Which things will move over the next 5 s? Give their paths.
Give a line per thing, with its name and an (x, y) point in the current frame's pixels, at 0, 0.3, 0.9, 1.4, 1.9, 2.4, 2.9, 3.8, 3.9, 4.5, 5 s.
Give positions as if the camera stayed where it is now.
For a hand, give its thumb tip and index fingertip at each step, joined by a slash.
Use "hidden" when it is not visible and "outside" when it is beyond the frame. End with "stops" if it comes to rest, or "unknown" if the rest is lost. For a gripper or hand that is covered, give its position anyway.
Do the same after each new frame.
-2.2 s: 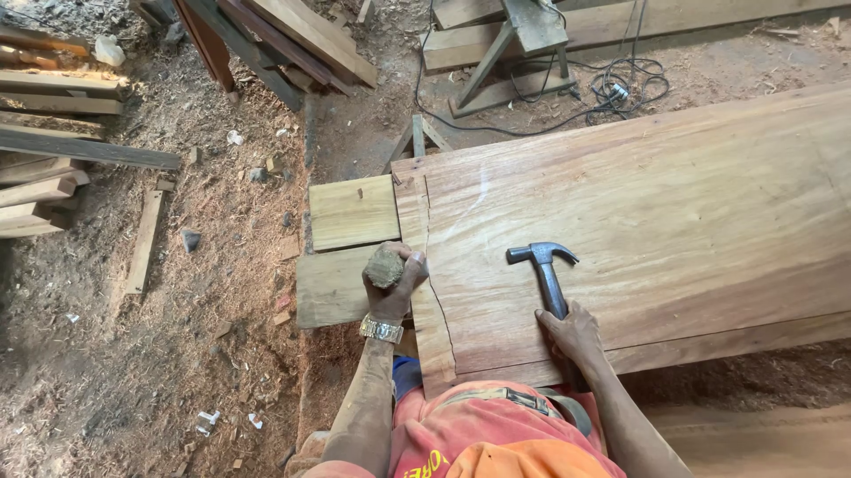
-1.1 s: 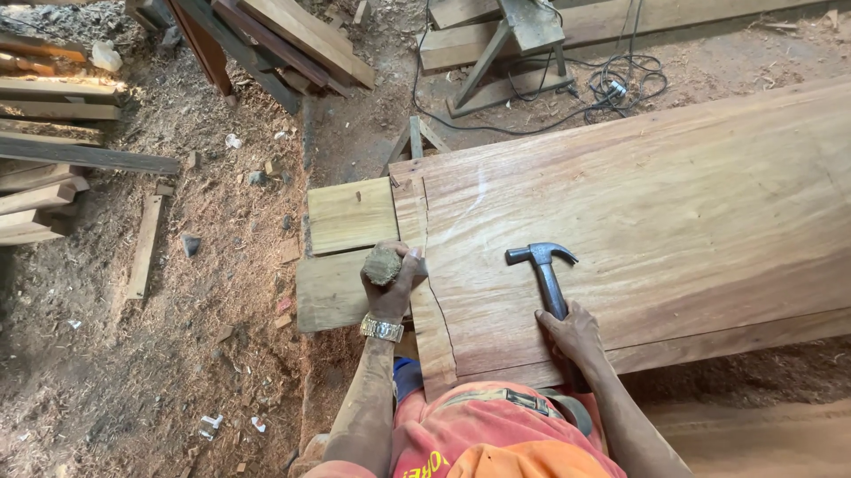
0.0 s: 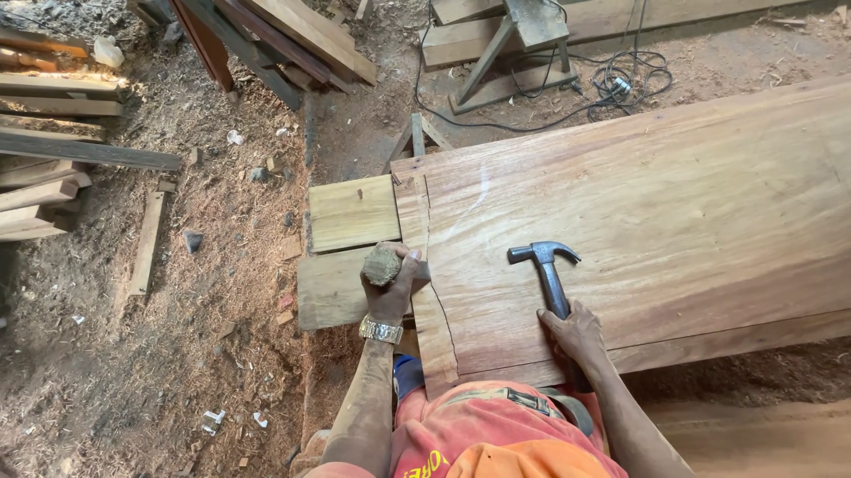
black claw hammer: (551, 281) (551, 281) (550, 280) (550, 281) (549, 280) (524, 266) (453, 281) (460, 269) (457, 275) (466, 282) (525, 320)
wooden-handled chisel: (387, 267) (386, 265) (387, 261) (387, 262) (392, 263) (402, 263) hidden hidden hidden hidden (425, 264)
left hand: (417, 256)/(408, 257) (417, 254)/(408, 256) (418, 252)/(409, 250) (419, 253)/(410, 249) (424, 253)/(415, 251) (433, 254)/(425, 250) (433, 266)/(424, 249) (429, 262)/(423, 258) (413, 262)/(419, 257) (445, 271)/(438, 260) (447, 264)/(426, 252)
right hand: (541, 311)/(558, 316) (541, 311)/(558, 315) (540, 311)/(557, 315) (539, 311)/(556, 317) (539, 310)/(554, 314) (523, 300)/(543, 289) (485, 314)/(481, 276) (501, 294)/(500, 274) (501, 292)/(497, 268) (510, 297)/(505, 277) (512, 298)/(513, 259)

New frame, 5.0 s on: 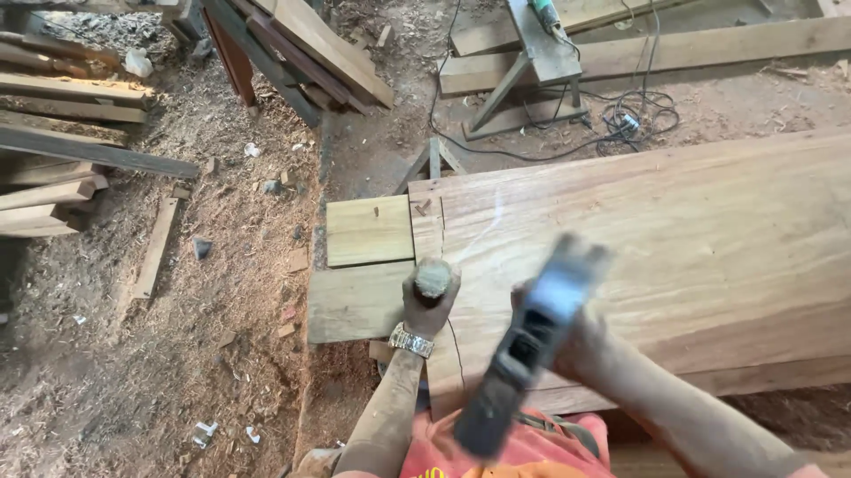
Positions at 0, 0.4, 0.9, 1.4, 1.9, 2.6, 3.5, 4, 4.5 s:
black claw hammer: (535, 339) (475, 298) (476, 291) (484, 291) (512, 291) (514, 292) (512, 295) (506, 296) (494, 296)
wooden-handled chisel: (432, 280) (427, 281) (421, 282) (414, 283) (415, 293) (414, 285) (416, 273) (415, 266) (415, 263)
left hand: (454, 281)/(434, 268) (452, 287)/(442, 271) (449, 283)/(440, 268) (430, 287)/(426, 273) (445, 289)/(438, 282) (445, 277)/(437, 273) (444, 268)/(438, 261) (437, 278)/(422, 257) (434, 278)/(417, 257)
right hand: (522, 316)/(525, 278) (525, 312)/(512, 283) (526, 319)/(513, 290) (527, 313)/(522, 297) (536, 324)/(538, 301) (535, 323)/(543, 307) (534, 325)/(540, 307) (527, 323)/(534, 305) (519, 325)/(522, 302)

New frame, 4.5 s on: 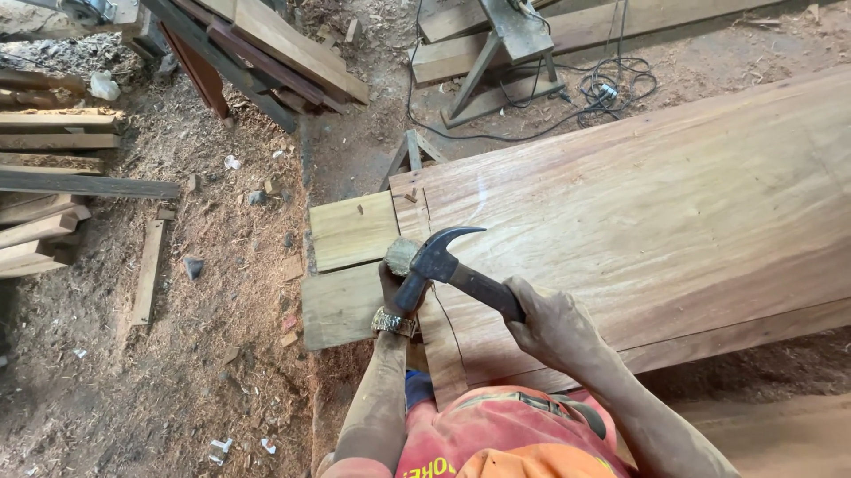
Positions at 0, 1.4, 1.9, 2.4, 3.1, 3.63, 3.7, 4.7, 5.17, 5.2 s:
black claw hammer: (479, 285) (573, 292) (600, 308) (550, 291) (529, 292) (531, 291) stops
wooden-handled chisel: (402, 259) (421, 290) (447, 292) (402, 286) (391, 268) (402, 277) (401, 277) (405, 276) (406, 265) (406, 263)
left hand: (422, 272)/(403, 253) (438, 291)/(439, 282) (476, 306)/(481, 294) (426, 292)/(410, 265) (423, 258)/(411, 250) (434, 264)/(425, 265) (433, 265)/(424, 265) (437, 264)/(427, 264) (437, 259)/(421, 250) (436, 259)/(420, 249)
right hand: (506, 312)/(507, 288) (536, 320)/(565, 321) (559, 329)/(571, 342) (523, 314)/(543, 325) (533, 319)/(555, 317) (534, 321)/(557, 315) stops

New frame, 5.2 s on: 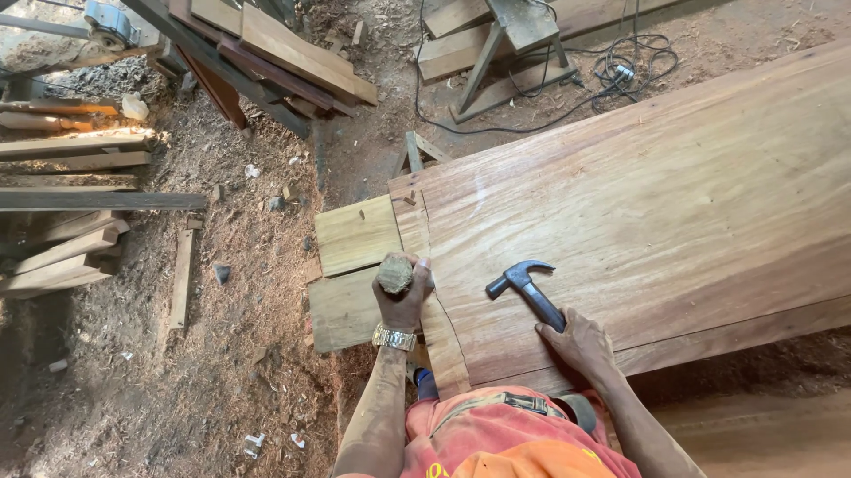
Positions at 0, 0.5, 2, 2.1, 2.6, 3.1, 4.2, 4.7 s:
black claw hammer: (536, 297) (531, 299) (450, 282) (446, 280) (446, 282) (444, 287) (466, 271) (476, 262)
left hand: (427, 269)/(412, 260) (426, 262)/(418, 258) (437, 278)/(434, 268) (436, 278)/(433, 273) (443, 268)/(433, 256) (440, 274)/(431, 260) (425, 276)/(410, 260) (432, 274)/(403, 253)
right hand: (539, 327)/(564, 323) (536, 327)/(560, 325) (477, 302)/(481, 277) (476, 303)/(481, 278) (475, 302)/(470, 274) (477, 298)/(478, 273) (499, 292)/(498, 270) (500, 286)/(508, 272)

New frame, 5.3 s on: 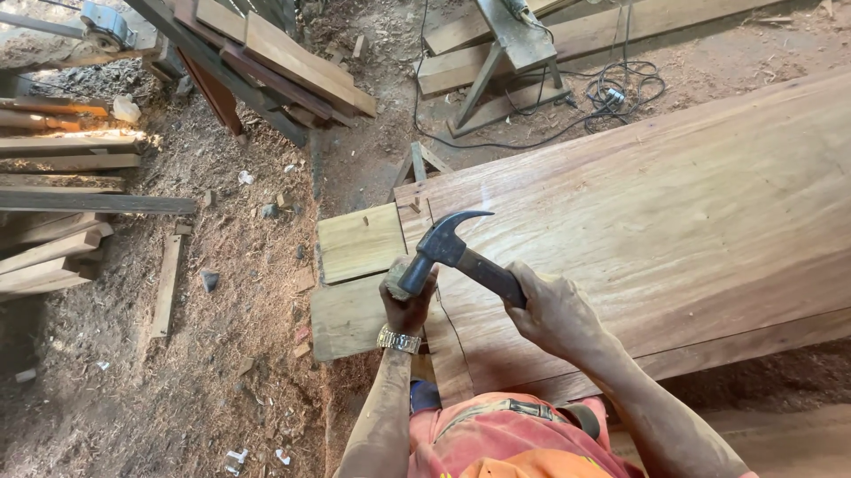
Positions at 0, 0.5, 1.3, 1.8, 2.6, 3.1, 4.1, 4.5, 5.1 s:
black claw hammer: (484, 271) (483, 272) (458, 282) (420, 278) (458, 269) (479, 256) (467, 262) (490, 257) (493, 254)
wooden-handled chisel: (398, 280) (400, 273) hidden hidden hidden (420, 258) (393, 244) (400, 277) (404, 279)
right hand: (505, 296)/(514, 281) (505, 296)/(514, 281) (488, 302)/(486, 276) (477, 297)/(469, 259) (497, 280)/(488, 260) (506, 267)/(506, 237) (510, 280)/(502, 263) (517, 284)/(521, 266) (516, 279)/(523, 264)

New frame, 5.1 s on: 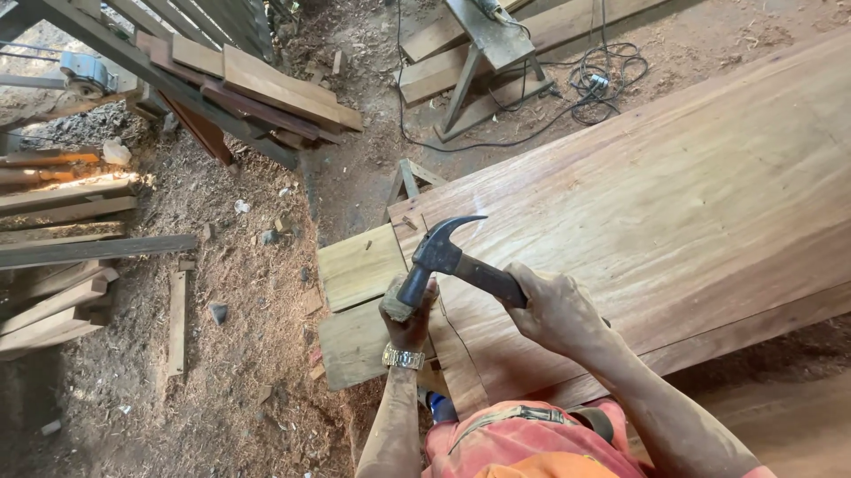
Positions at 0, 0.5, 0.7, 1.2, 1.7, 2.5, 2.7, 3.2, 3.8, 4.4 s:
black claw hammer: (480, 274) (480, 275) (479, 274) (480, 278) (471, 283) (427, 278) (443, 292) (404, 310) (443, 303) (450, 281)
left hand: (432, 286)/(422, 279) (433, 287)/(418, 279) (417, 291)/(413, 276) (434, 282)/(422, 277) (443, 289)/(432, 276) (435, 276)/(426, 263) (432, 276)/(427, 263) (430, 270)/(431, 257) (439, 279)/(427, 269) (438, 279)/(430, 273)
right hand: (506, 297)/(512, 281) (504, 295)/(513, 282) (503, 295)/(513, 283) (504, 297)/(513, 284) (502, 301)/(501, 279) (468, 295)/(468, 269) (479, 293)/(469, 267) (462, 295)/(448, 259) (474, 289)/(462, 255) (485, 287)/(468, 266)

